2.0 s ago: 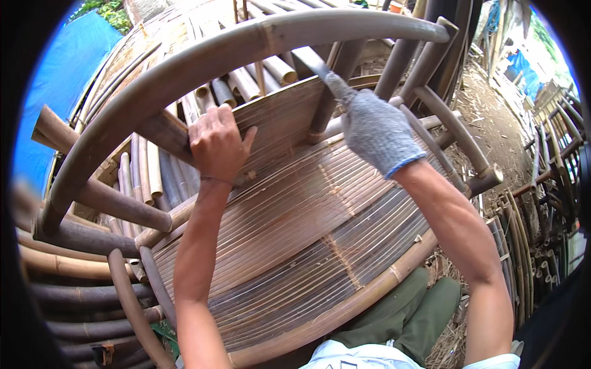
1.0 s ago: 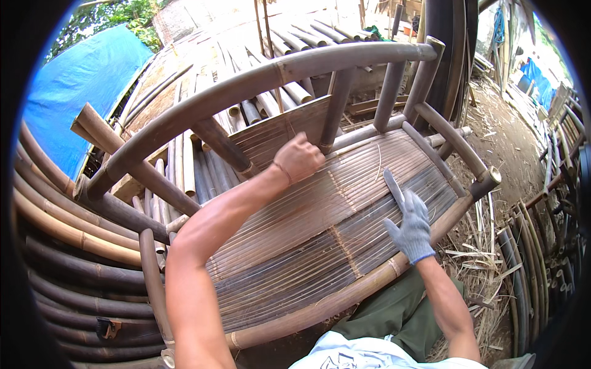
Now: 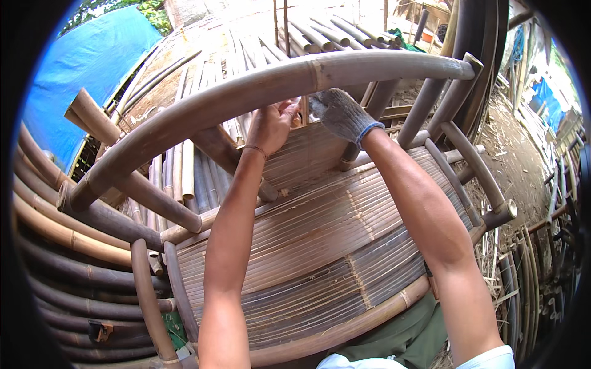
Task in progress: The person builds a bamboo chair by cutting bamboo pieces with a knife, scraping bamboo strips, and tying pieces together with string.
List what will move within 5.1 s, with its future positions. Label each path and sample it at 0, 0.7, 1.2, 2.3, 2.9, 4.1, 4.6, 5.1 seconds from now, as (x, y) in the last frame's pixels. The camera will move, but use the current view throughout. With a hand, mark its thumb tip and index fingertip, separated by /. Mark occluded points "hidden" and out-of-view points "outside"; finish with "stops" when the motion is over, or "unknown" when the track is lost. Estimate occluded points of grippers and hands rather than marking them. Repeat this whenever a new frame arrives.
large knife with wooden handle: (423, 237) (423, 237) (423, 237) (423, 237) hidden (444, 251) (520, 332) (472, 367)
flat bamboo strip: hidden hidden hidden hidden hidden hidden (492, 326) (466, 326)
thin orange string: (304, 111) (310, 143) (333, 151) (319, 130) (330, 126) hidden hidden hidden
left hand: (293, 103)/(294, 97) (295, 124)/(299, 124) (305, 108)/(308, 107) (296, 117)/(302, 117) (303, 133)/(303, 118) (304, 117)/(294, 97) (484, 316)/(489, 314) (447, 319)/(446, 317)
right hand: (309, 106)/(303, 99) (325, 180)/(327, 174) (438, 289)/(446, 276) (339, 161)/(365, 127) (347, 104)/(334, 102) (430, 270)/(438, 259) (501, 343)/(503, 335) outside

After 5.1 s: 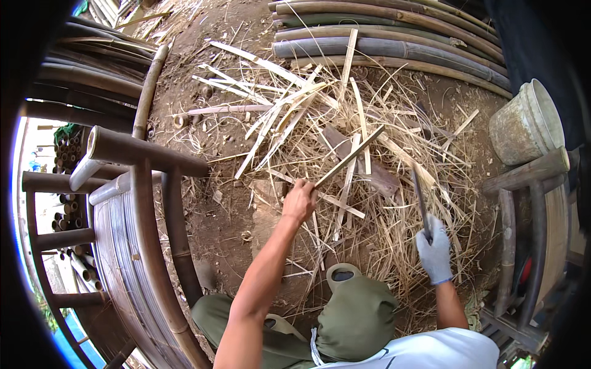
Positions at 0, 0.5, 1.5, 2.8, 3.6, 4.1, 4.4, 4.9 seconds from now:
large knife with wooden handle: (423, 210) (279, 237) (275, 274) (264, 276) (281, 207) (278, 240) (282, 295) (337, 202)
flat bamboo strip: (348, 159) (250, 205) (238, 249) (247, 269) (259, 284) (266, 281) (270, 280) (284, 297)
left hand: (314, 192)/(313, 190) (269, 258)/(267, 250) (260, 290)/(273, 288) (268, 311)/(267, 299) (278, 328)/(279, 315) (281, 321)/(277, 304) (282, 326)/(280, 310) (269, 344)/(261, 328)
right hand: (420, 230)/(425, 221) (288, 253)/(303, 237) (279, 289)/(294, 272) (275, 290)/(287, 272) (286, 227)/(298, 226) (281, 254)/(297, 243) (287, 294)/(294, 281) (317, 218)/(322, 223)

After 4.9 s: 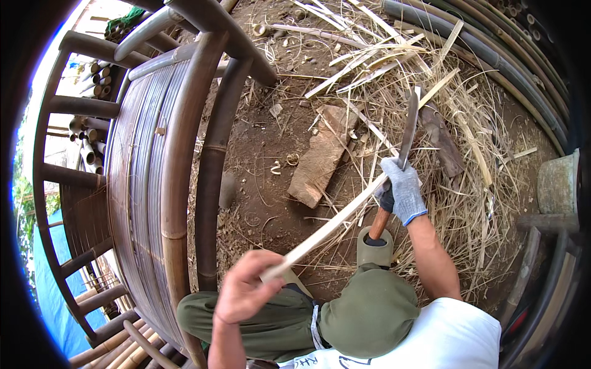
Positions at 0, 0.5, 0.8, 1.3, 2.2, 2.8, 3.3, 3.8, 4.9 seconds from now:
large knife with wooden handle: (404, 157) (394, 168) (389, 174) (391, 166) (324, 205) (326, 215) (355, 161) (341, 171) (339, 165)
flat bamboo strip: (328, 228) (302, 143) (333, 160) (316, 160) (313, 169) (315, 177) (326, 211) (275, 181) (286, 176)
left hand: (282, 283)/(282, 259) (289, 149)/(278, 127) (337, 167)/(319, 144) (304, 175)/(293, 156) (316, 221)/(322, 229) (314, 236)/(319, 233) (320, 264)/(327, 255) (204, 191)/(269, 190) (235, 213)/(276, 202)
right hand: (384, 160)/(386, 169) (393, 184)/(386, 183) (394, 217)/(393, 199) (390, 194)/(390, 180) (340, 208)/(343, 200) (341, 216)/(348, 208) (364, 167)/(374, 166) (350, 182)/(355, 181) (349, 169)/(356, 169)

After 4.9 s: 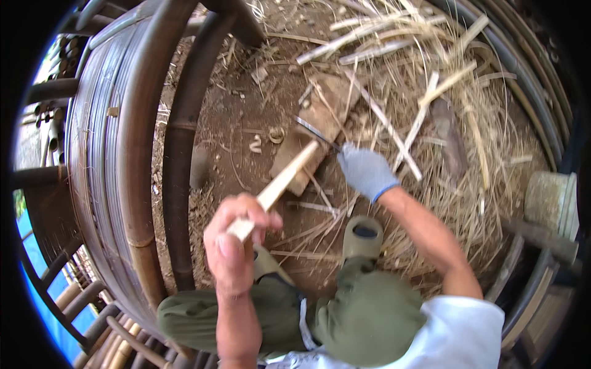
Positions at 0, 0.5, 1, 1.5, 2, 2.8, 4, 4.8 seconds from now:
large knife with wooden handle: (331, 144) (398, 146) (313, 177) (359, 117) (330, 151) (317, 206) (337, 179) (379, 146)
flat bamboo strip: (279, 184) (295, 66) (309, 154) (306, 205) (308, 198) (303, 159) (301, 185) (244, 164)
left hand: (212, 254)/(263, 214) (307, 118)/(307, 120) (305, 222)/(310, 214) (304, 268)/(311, 259) (304, 263)/(310, 253) (298, 224)/(298, 211) (296, 214)/(307, 214) (260, 173)/(256, 165)
right hand: (341, 150)/(349, 150) (388, 169)/(392, 167) (327, 186)/(334, 175) (361, 133)/(368, 138) (340, 157)/(349, 161) (327, 209)/(337, 201) (312, 212)/(305, 214) (370, 162)/(367, 165)

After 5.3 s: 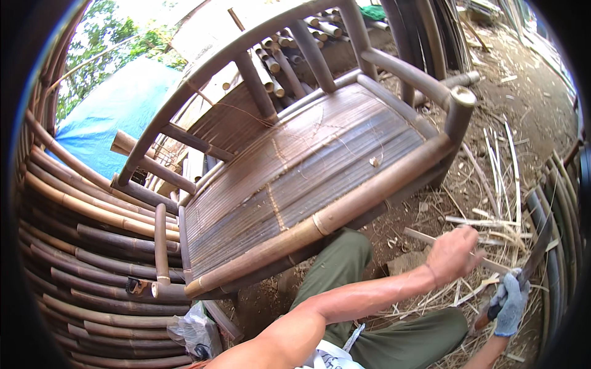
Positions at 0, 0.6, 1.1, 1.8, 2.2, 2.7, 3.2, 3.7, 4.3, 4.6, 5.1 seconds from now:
large knife with wooden handle: (526, 270) (477, 246) (429, 252) (263, 80) (248, 96) (345, 160) (318, 165) (216, 89) (206, 90) (220, 94) (205, 103)
flat bamboo strip: (457, 251) (216, 99) (205, 105) (214, 97) (201, 103) (209, 101) (202, 93) (200, 99) (205, 103) (205, 104) (201, 106)
left hand: (481, 254)/(472, 242) (272, 83)/(260, 92) (241, 86)/(235, 93) (242, 86)/(239, 93) (230, 87)/(227, 92) (237, 77)/(232, 86) (225, 97)/(211, 91) (209, 110)/(203, 119) (217, 121)/(204, 118) (219, 120)/(207, 117) (211, 124)/(203, 110)
right hand: (509, 277)/(511, 275) (442, 263)/(434, 261) (405, 258)/(406, 252) (284, 88)/(282, 90) (270, 108)/(273, 104) (338, 168)/(341, 160) (311, 169)/(316, 172) (249, 98)/(251, 85) (243, 94)/(237, 81) (251, 105)/(251, 95) (245, 115)/(237, 97)

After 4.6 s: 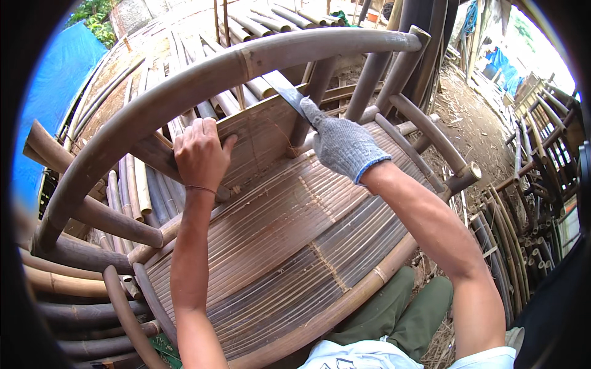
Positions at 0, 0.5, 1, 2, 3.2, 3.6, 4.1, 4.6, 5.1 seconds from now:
large knife with wooden handle: (305, 109) (314, 128) (400, 193) (409, 199) stops
thin orange string: (279, 131) (279, 131) (256, 133) (251, 109) (289, 161) (282, 79) (245, 101) (242, 114) (273, 131)
left hand: (235, 137)/(213, 127) (220, 142)/(212, 114) (253, 137)/(251, 133) (232, 123)/(224, 111) (260, 139)/(262, 121) (216, 112)/(220, 95) (235, 104)/(229, 92) (234, 131)/(235, 126) (230, 125)/(230, 98)
right hand: (323, 136)/(312, 118) (334, 158)/(317, 122) (399, 207)/(409, 182) (290, 69)/(293, 83) (425, 189)/(421, 189) (315, 73)/(314, 77) (255, 95)/(246, 91) (267, 143)/(263, 127) (402, 216)/(404, 218)

